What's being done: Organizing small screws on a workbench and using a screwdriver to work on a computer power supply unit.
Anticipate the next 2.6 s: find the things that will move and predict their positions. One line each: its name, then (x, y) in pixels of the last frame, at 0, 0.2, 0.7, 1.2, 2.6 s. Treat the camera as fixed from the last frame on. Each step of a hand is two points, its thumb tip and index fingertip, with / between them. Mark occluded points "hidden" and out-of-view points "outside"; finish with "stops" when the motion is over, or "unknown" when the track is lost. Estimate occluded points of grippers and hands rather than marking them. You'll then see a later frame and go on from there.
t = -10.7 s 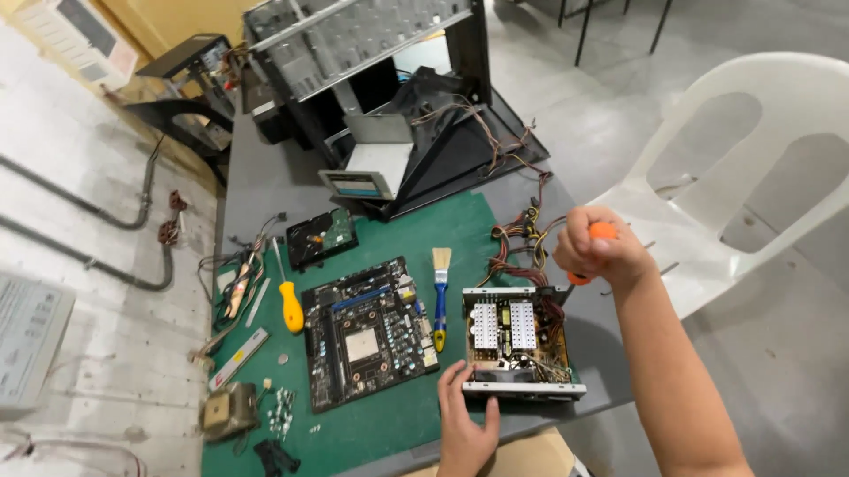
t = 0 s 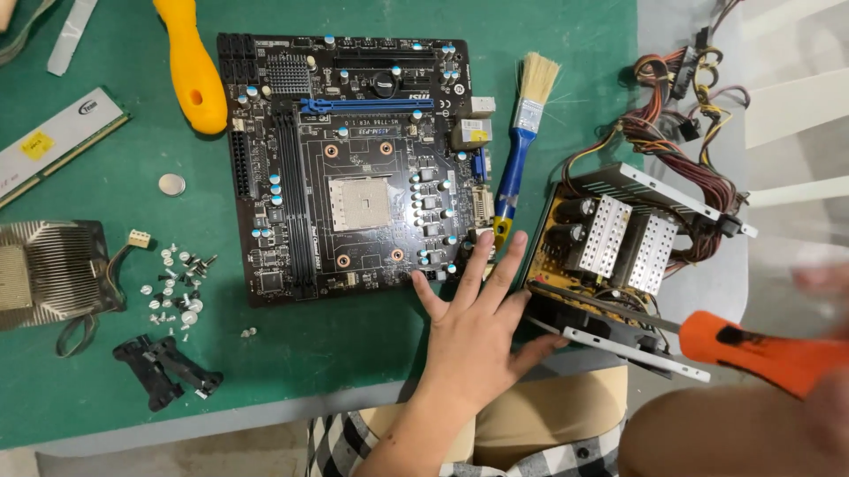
orange-handled screwdriver: (710, 338) (705, 322) (718, 302) (834, 356) (803, 412)
left hand: (566, 340)/(533, 306) (564, 341)/(534, 311) (564, 344)/(526, 306) (576, 333)/(539, 291) (594, 378)/(556, 303)
right hand: outside/(835, 371) outside/(826, 328) outside/(813, 310) outside outside

